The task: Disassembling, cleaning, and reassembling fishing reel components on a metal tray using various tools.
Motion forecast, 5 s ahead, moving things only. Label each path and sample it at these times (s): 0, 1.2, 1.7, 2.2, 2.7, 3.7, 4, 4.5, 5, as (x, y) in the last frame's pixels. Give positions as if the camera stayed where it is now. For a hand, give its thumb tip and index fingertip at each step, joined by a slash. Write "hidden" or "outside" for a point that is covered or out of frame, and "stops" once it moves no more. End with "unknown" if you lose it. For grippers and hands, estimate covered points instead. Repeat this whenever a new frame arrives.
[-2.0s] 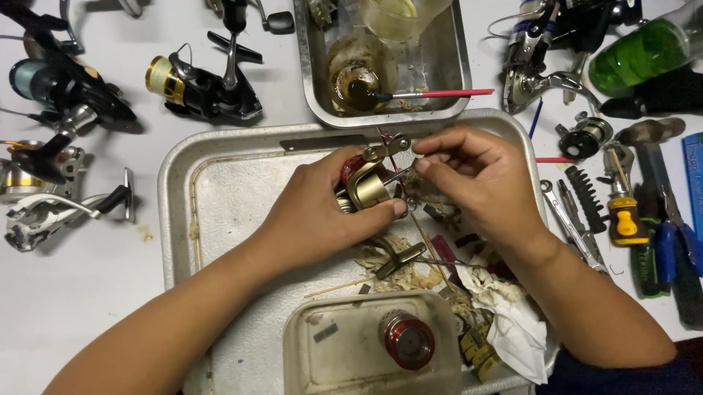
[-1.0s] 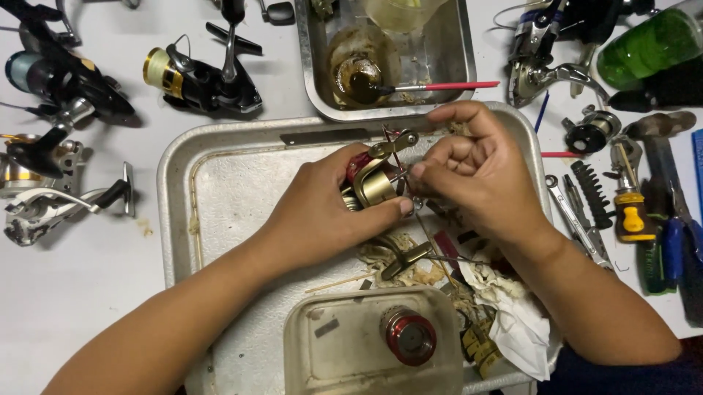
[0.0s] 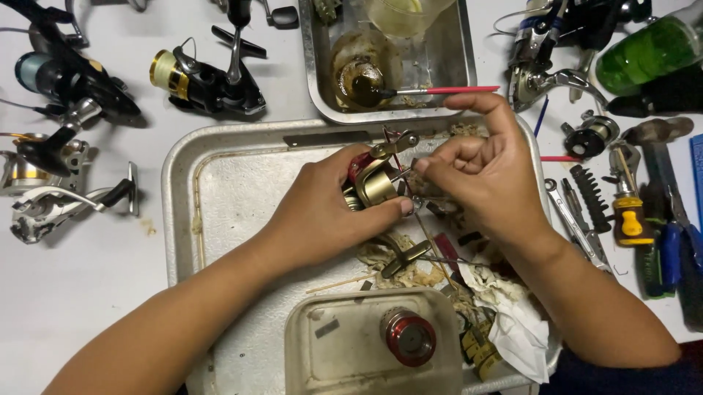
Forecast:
left hand: (410, 205)/(396, 169) (408, 203)/(389, 170) (408, 207)/(397, 171) (406, 205)/(396, 171) (407, 210)/(395, 167) (410, 208)/(387, 183) stops
right hand: (417, 166)/(442, 105) (416, 168)/(442, 106) (422, 166)/(451, 105) (420, 164)/(451, 100) (420, 166)/(450, 101) (412, 169)/(443, 102) (406, 180)/(436, 111) stops

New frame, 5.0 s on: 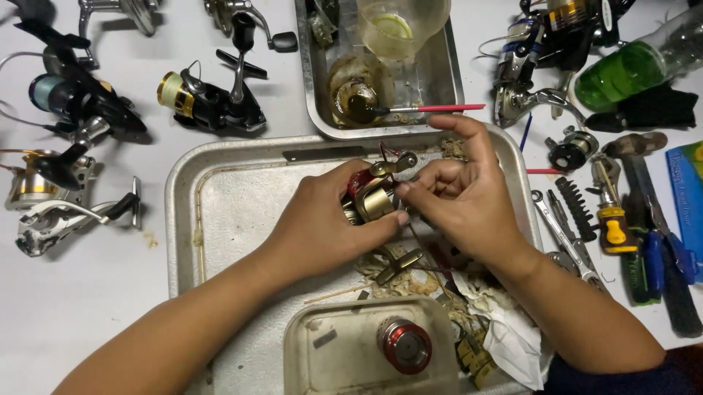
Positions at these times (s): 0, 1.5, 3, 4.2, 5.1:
gold and red spinning fishing reel: (372, 199) (369, 192) (357, 182) (360, 177) (371, 188)
left hand: (402, 219)/(386, 190) (401, 211)/(388, 176) (386, 181)/(376, 161) (383, 183)/(366, 128) (402, 220)/(379, 147)
right hand: (400, 191)/(427, 124) (398, 189)/(431, 106) (445, 142)/(494, 80) (427, 166)/(431, 139) (409, 176)/(422, 137)

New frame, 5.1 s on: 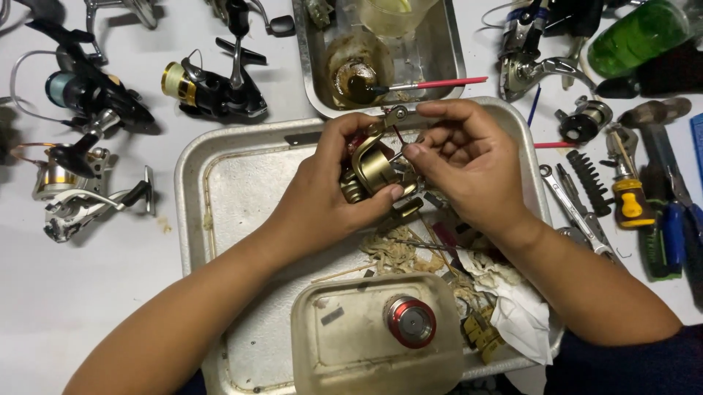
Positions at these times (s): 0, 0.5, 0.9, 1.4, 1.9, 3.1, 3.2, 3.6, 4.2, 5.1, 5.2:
gold and red spinning fishing reel: (370, 167) (368, 166) (373, 174) (375, 176) (376, 178) (372, 171) (371, 171) (378, 161) (379, 153) (353, 146) (354, 146)
left hand: (400, 197)/(377, 125) (389, 192)/(370, 125) (391, 202)/(382, 132) (392, 207)/(386, 136) (387, 200)/(390, 140) (393, 184)/(418, 202) (399, 198)/(422, 208) (383, 183)/(357, 136) (345, 129)/(353, 91) (370, 152)/(368, 113) (373, 154)/(369, 116)
right hand: (408, 154)/(420, 113) (412, 151)/(409, 137) (406, 164)/(406, 151) (403, 171)/(409, 159) (422, 158)/(422, 161) (425, 176)/(423, 149) (426, 175)/(422, 155) (429, 164)/(426, 153) (446, 162)/(440, 160) (426, 152)/(424, 133) (426, 147)/(422, 135)

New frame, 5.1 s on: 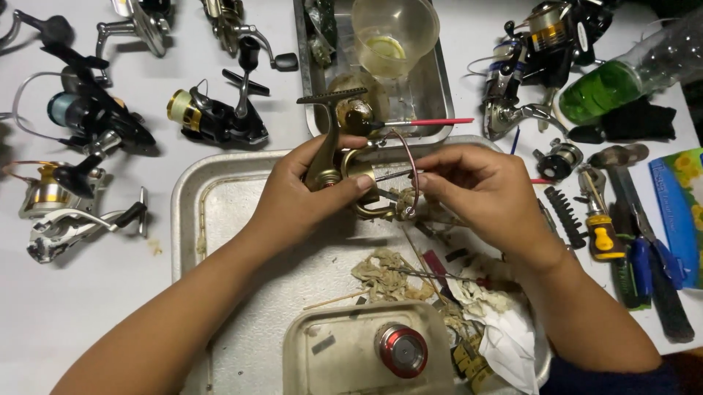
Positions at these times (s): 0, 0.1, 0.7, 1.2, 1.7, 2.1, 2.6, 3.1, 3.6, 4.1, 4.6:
gold and red spinning fishing reel: (351, 176) (352, 176) (358, 186) (362, 196) (358, 193) (357, 194) (352, 189) (353, 193) (353, 193) (352, 190) (358, 196)
left hand: (368, 182)/(366, 146) (371, 184)/(367, 148) (378, 195)/(374, 162) (382, 199)/(379, 173) (378, 192)/(374, 170) (378, 192)/(376, 170) (372, 186)/(369, 164) (376, 193)/(373, 169) (375, 196)/(373, 169) (373, 191)/(371, 168) (379, 200)/(376, 176)
right hand: (419, 184)/(417, 166) (419, 179)/(415, 168) (406, 188)/(406, 175) (396, 201)/(395, 182) (396, 201)/(396, 175) (392, 204)/(390, 186) (395, 192)/(394, 193) (389, 200)/(390, 191) (393, 197)/(392, 199) (399, 195)/(399, 192) (393, 203)/(390, 201)

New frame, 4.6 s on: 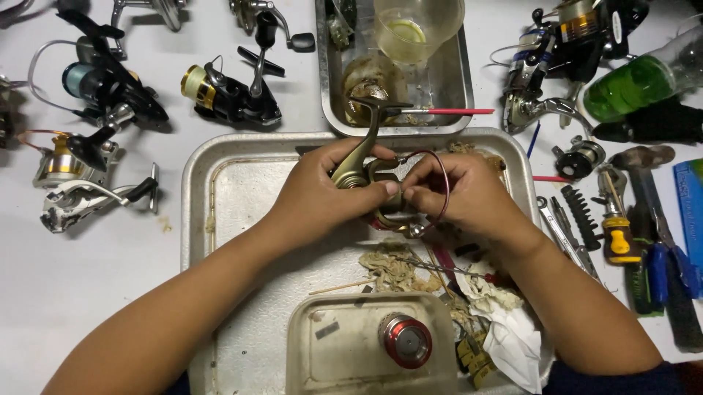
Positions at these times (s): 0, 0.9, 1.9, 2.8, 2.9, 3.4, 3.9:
right hand: (406, 194)/(404, 191) (408, 193)/(409, 193) (414, 191)/(410, 176) (410, 195)/(409, 189) (406, 195)/(404, 187) (406, 195)/(405, 189) (412, 194)/(413, 190)

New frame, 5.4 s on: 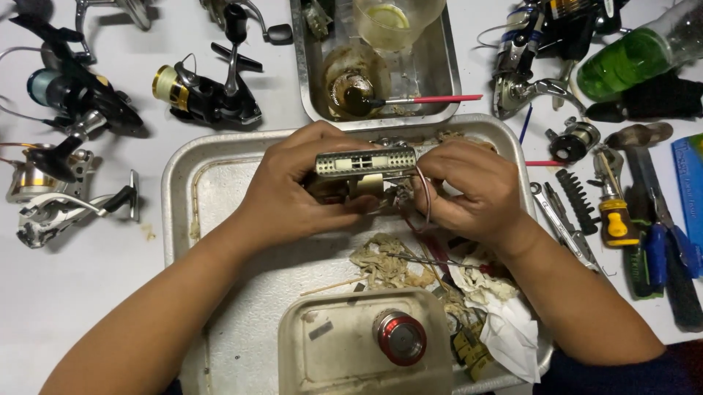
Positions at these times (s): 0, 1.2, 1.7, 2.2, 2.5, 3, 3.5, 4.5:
gold and red spinning fishing reel: (362, 181) (363, 182) (360, 175) (352, 167) (352, 158) (340, 153) (346, 163) (350, 171)
left hand: (372, 213)/(371, 147) (365, 216)/(372, 152) (370, 201)/(366, 117) (370, 192)/(361, 129) (367, 179)/(352, 126) (355, 153)/(344, 157) (366, 169)/(353, 166) (363, 172)/(359, 162)
right hand: (414, 176)/(417, 176) (399, 181)/(417, 181) (415, 167)/(417, 159) (424, 153)/(425, 139) (426, 142)/(424, 133) (410, 154)/(409, 145) (391, 170)/(389, 163) (391, 178)/(389, 174)

